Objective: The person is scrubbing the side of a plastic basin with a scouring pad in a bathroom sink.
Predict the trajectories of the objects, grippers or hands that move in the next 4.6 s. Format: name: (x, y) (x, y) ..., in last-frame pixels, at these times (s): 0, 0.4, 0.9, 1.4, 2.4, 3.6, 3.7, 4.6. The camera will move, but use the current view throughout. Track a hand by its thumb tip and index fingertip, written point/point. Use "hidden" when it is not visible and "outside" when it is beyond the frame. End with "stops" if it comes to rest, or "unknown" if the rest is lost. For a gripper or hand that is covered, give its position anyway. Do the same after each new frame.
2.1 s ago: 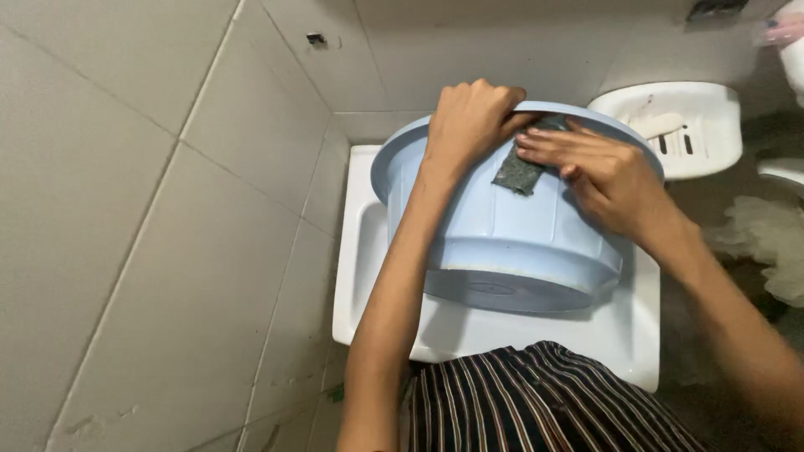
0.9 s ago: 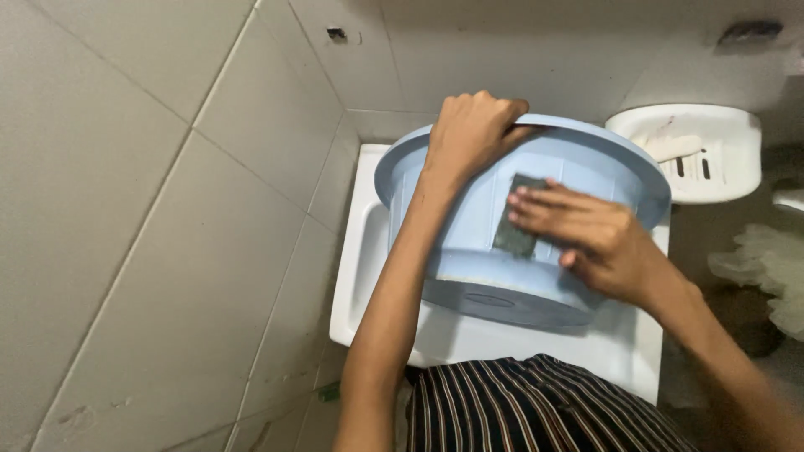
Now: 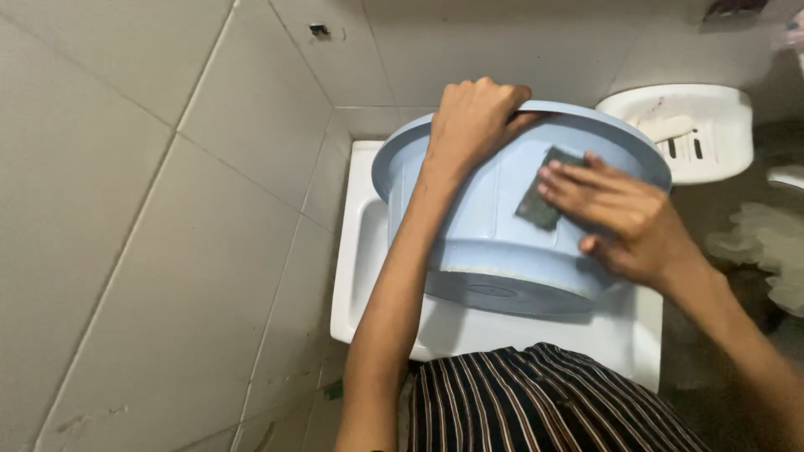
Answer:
dark green scouring pad: (550, 190) (535, 162) (524, 174) (521, 191) (529, 196) (532, 228) (544, 184) (531, 229)
right hand: (574, 243)/(544, 194) (558, 186)/(532, 160) (536, 221)/(515, 176) (535, 249)/(509, 193) (554, 256)/(520, 198) (572, 282)/(524, 224) (564, 220)/(536, 179) (568, 278)/(519, 224)

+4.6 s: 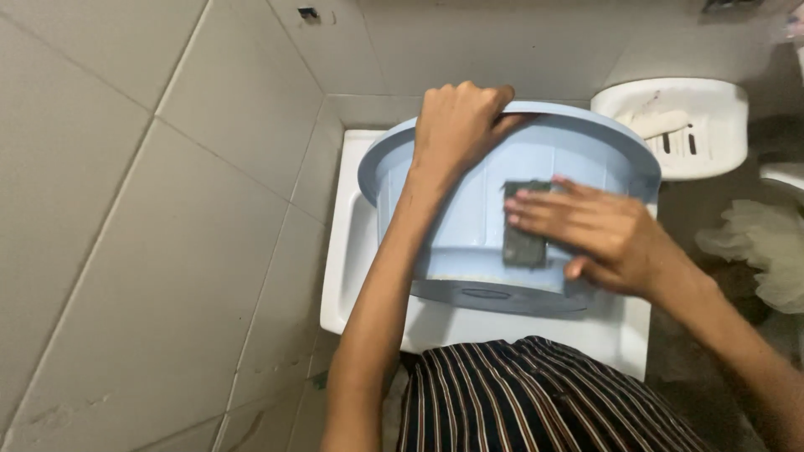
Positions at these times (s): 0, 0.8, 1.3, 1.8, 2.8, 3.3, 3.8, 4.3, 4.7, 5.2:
dark green scouring pad: (526, 223) (495, 243) (501, 247) (512, 216) (552, 186) (524, 198) (525, 211) (523, 192) (532, 207) (531, 187)
left hand: (534, 116)/(498, 112) (526, 131)/(493, 122) (520, 138)/(484, 133) (519, 133)/(484, 129) (517, 138)/(484, 129) (524, 141)/(490, 133) (526, 139)/(490, 132) (521, 135)/(490, 129) (520, 138)/(494, 132) (515, 140)/(493, 129)
right hand: (563, 275)/(514, 218) (522, 322)/(481, 251) (529, 291)/(491, 249) (530, 252)/(497, 215) (594, 168)/(586, 157) (547, 217)/(546, 180) (517, 256)/(523, 200) (494, 267)/(504, 175) (496, 288)/(516, 185) (486, 257)/(519, 161)

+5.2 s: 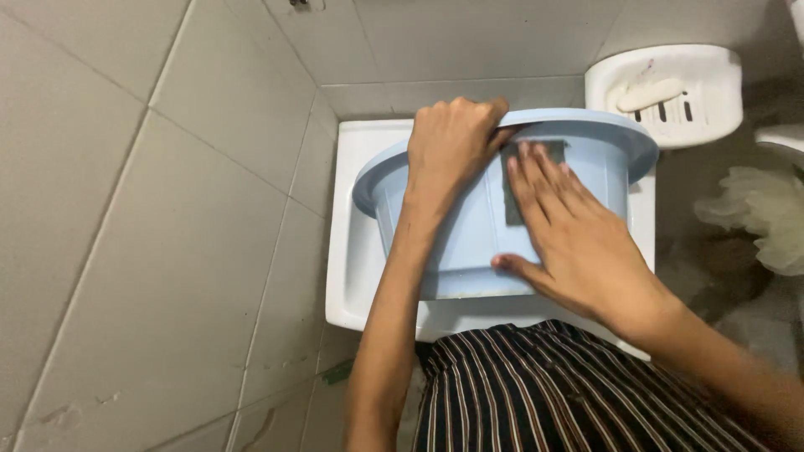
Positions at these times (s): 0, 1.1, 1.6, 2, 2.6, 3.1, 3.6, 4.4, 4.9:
dark green scouring pad: (534, 182) (527, 179) (520, 185) (512, 186) (515, 181) (513, 182) (515, 209) (511, 206) (512, 181)
right hand: (490, 256)/(520, 155) (479, 248)/(516, 151) (472, 263)/(506, 160) (474, 254)/(499, 159) (471, 250)/(505, 156) (477, 230)/(497, 160) (518, 213)/(494, 168) (531, 205)/(495, 155) (514, 167)/(518, 137)

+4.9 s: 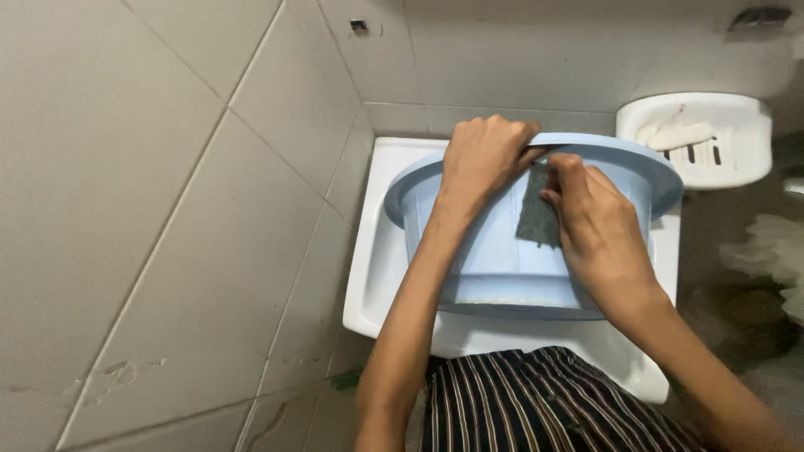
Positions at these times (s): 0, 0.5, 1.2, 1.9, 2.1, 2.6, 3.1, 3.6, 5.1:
light blue plastic basin: (530, 223) (533, 224) (533, 223) (534, 225) (530, 221) (518, 245) (576, 245) (569, 243) (560, 265)
dark green scouring pad: (548, 205) (555, 223) (572, 207) (614, 267) (605, 231) (561, 229) (591, 242) (582, 251) (538, 264)
left hand: (545, 150)/(524, 142) (546, 153)/(520, 144) (549, 149)/(520, 141) (545, 147)/(518, 140) (546, 146)/(519, 138) (562, 177)/(549, 172) (572, 158)/(556, 154) (577, 148)/(551, 145) (528, 223)/(511, 202)
right hand: (550, 192)/(558, 165) (554, 232)/(553, 206) (593, 234)/(557, 184) (574, 355)/(605, 243) (571, 308)/(597, 208) (530, 285)/(551, 210) (555, 311)/(578, 220) (559, 311)/(556, 233) (546, 209)/(554, 198)

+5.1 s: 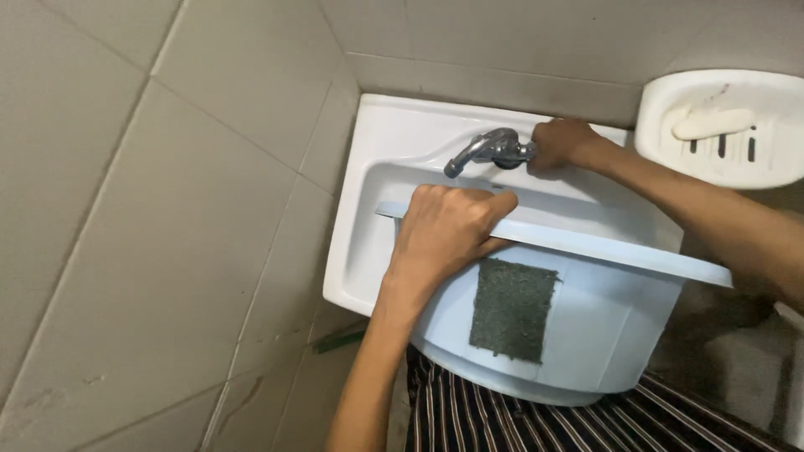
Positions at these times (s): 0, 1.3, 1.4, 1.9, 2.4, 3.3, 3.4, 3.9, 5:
light blue plastic basin: (543, 299) (546, 286) (549, 287) (548, 286) (543, 282) (541, 277) stops
chrome tap knob: (545, 151) (510, 131) stops
left hand: (511, 240)/(490, 216) (488, 256)/(484, 240) (486, 255)/(483, 243) (486, 256)/(483, 240) (479, 245)/(477, 242) (473, 237)/(476, 240) stops
right hand: (538, 174)/(548, 160) (396, 196)/(420, 194) (399, 195)/(416, 194) (415, 187)/(416, 181) (412, 189)/(402, 194) (418, 188)/(410, 181) (418, 190)/(411, 181) (417, 189)/(409, 182) (416, 199)/(416, 188)

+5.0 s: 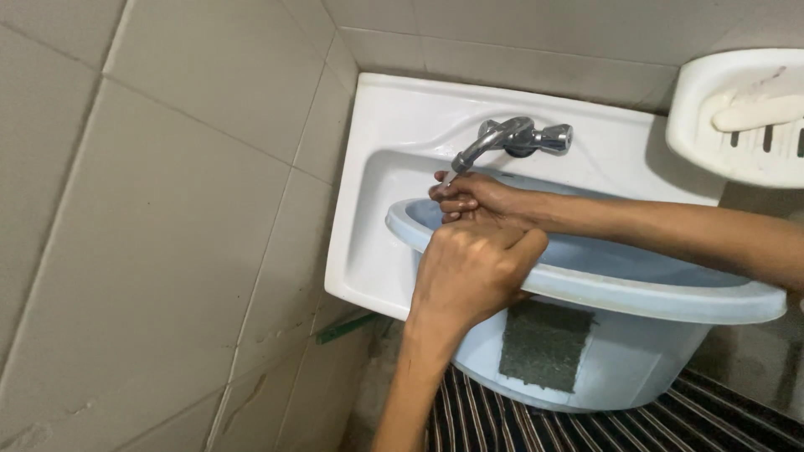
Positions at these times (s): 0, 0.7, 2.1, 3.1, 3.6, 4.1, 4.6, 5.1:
light blue plastic basin: (575, 306) (579, 307) (586, 316) (591, 317) (571, 315) (559, 282) (561, 299) (564, 300)
dark green scouring pad: (545, 345) (545, 345) (545, 345) (545, 345) (545, 345) (566, 343) (550, 363) (561, 370)
chrome tap knob: (557, 138) (557, 138) (562, 137) (561, 131) (575, 131) hidden hidden hidden
left hand: (510, 250)/(512, 256) (516, 247)/(513, 258) (525, 274)/(520, 267) (534, 272)/(519, 262) (525, 249)/(518, 216) (554, 195)/(532, 167) (550, 214)/(535, 189) (550, 214)/(542, 191)
right hand: (441, 194)/(442, 181) (441, 192)/(443, 181) (524, 175)/(537, 155) (540, 157)/(565, 129) (607, 74)/(590, 59) (508, 432)/(528, 337) outside/(519, 351) outside/(534, 355)

